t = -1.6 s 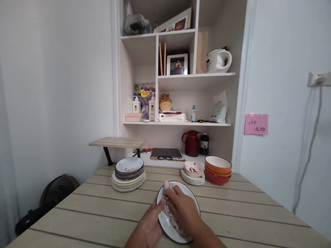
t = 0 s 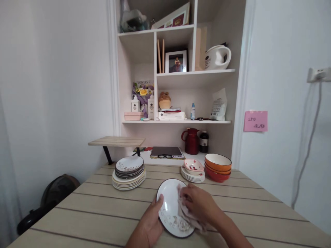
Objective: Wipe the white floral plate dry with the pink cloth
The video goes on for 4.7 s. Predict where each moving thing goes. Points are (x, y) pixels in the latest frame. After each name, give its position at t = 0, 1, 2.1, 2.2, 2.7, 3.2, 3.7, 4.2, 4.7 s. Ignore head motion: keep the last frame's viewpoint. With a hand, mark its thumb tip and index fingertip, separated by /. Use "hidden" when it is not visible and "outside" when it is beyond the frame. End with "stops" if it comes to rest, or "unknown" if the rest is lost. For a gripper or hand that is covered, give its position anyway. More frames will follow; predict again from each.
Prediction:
pink cloth: (187, 209) (191, 228) (171, 226) (170, 217) (185, 228) (171, 211) (186, 232) (170, 212) (182, 232)
right hand: (187, 204)/(182, 201) (186, 216)/(182, 213) (168, 215)/(165, 212) (168, 205)/(165, 204) (183, 219)/(180, 217) (170, 198)/(168, 198) (184, 223)/(180, 218) (169, 198)/(167, 195) (177, 217)/(174, 215)

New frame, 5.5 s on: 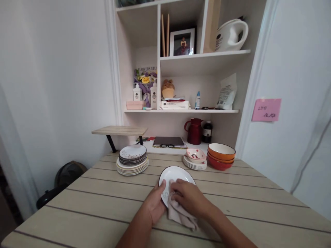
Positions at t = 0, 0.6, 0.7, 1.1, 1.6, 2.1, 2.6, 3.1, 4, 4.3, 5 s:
pink cloth: (179, 209) (182, 191) (181, 189) (176, 185) (179, 178) (167, 185) (183, 190) (171, 179) (178, 178) (187, 205) (190, 202)
left hand: (167, 180)/(172, 179) (167, 180)/(172, 178) (167, 180)/(172, 177) (165, 178)/(173, 176) stops
right hand: (176, 197)/(173, 197) (185, 179)/(179, 177) (182, 181)/(177, 178) (185, 199)/(172, 181) (188, 183)/(181, 178) (172, 192)/(167, 186) (190, 197)/(186, 193) (176, 187)/(174, 178) (184, 180)/(180, 175) (193, 204)/(187, 201) (197, 197)/(191, 195)

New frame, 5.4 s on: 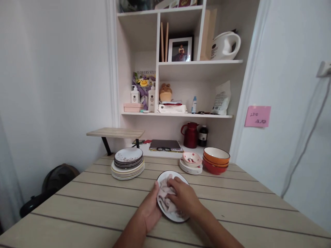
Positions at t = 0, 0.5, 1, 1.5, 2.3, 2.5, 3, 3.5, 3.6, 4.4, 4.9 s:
pink cloth: (168, 196) (181, 207) (178, 186) (167, 200) (166, 197) (169, 185) (165, 202) (166, 195) (168, 190) (165, 197) (183, 199)
right hand: (171, 195)/(169, 187) (188, 205)/(180, 201) (185, 185)/(178, 178) (172, 195)/(165, 186) (172, 205)/(160, 185) (181, 191)/(170, 179) (176, 209)/(165, 198) (168, 196)/(164, 192) (171, 190)/(166, 188) (170, 197)/(165, 195) (187, 195)/(181, 194)

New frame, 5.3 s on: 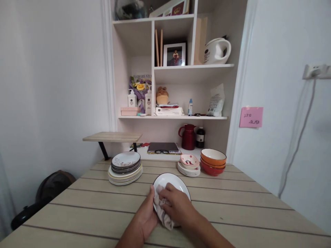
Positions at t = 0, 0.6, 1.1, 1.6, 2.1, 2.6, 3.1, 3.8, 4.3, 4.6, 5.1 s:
pink cloth: (162, 207) (182, 204) (166, 200) (180, 214) (175, 185) (159, 203) (179, 192) (168, 188) (175, 218) (163, 200) (182, 212)
right hand: (166, 205)/(161, 200) (186, 199)/(180, 199) (166, 193)/(164, 191) (185, 206)/(179, 206) (177, 184)/(171, 181) (165, 218)/(157, 204) (183, 197)/(177, 190) (170, 192)/(167, 187) (178, 223)/(172, 215) (164, 201)/(160, 195) (186, 212)/(180, 207)

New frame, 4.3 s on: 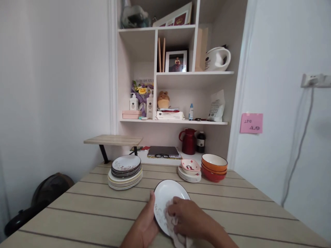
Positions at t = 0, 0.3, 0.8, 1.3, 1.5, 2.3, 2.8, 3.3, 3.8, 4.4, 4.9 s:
pink cloth: (176, 227) (163, 206) (183, 220) (164, 202) (179, 203) (176, 199) (164, 224) (185, 216) (168, 200) (174, 236) (182, 208)
right hand: (179, 232)/(173, 223) (165, 208)/(161, 201) (187, 219)/(181, 214) (166, 201)/(162, 193) (181, 199)/(177, 194) (179, 196)/(174, 190) (165, 219)/(161, 213) (186, 211)/(180, 206) (170, 197)/(166, 190) (169, 228)/(164, 218) (185, 199)/(179, 193)

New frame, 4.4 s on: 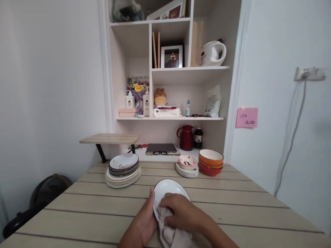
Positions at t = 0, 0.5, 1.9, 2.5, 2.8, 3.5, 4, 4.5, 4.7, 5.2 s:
white floral plate: (173, 206) (174, 207) (167, 200) (173, 190) (168, 197) (169, 193) (170, 195) (171, 196) (175, 191) (171, 200)
pink cloth: (172, 230) (180, 202) (167, 199) (172, 190) (168, 196) (162, 189) (146, 190) (144, 192) (145, 193) (151, 195)
left hand: (155, 188)/(172, 192) (156, 190)/(168, 187) (154, 187)/(155, 182) (150, 187)/(141, 174) (165, 197)/(160, 179) (159, 201)/(161, 188) (141, 190)/(135, 178) (144, 190)/(141, 181) (144, 187)/(137, 179) (140, 192)/(138, 176)
right hand: (167, 223)/(162, 213) (182, 194)/(176, 188) (174, 186)/(166, 191) (182, 184)/(176, 184) (176, 183)/(174, 181) (176, 186)/(175, 184) (176, 188)/(175, 187) (177, 186)/(176, 181) (180, 182)/(181, 176) (176, 189)/(175, 183)

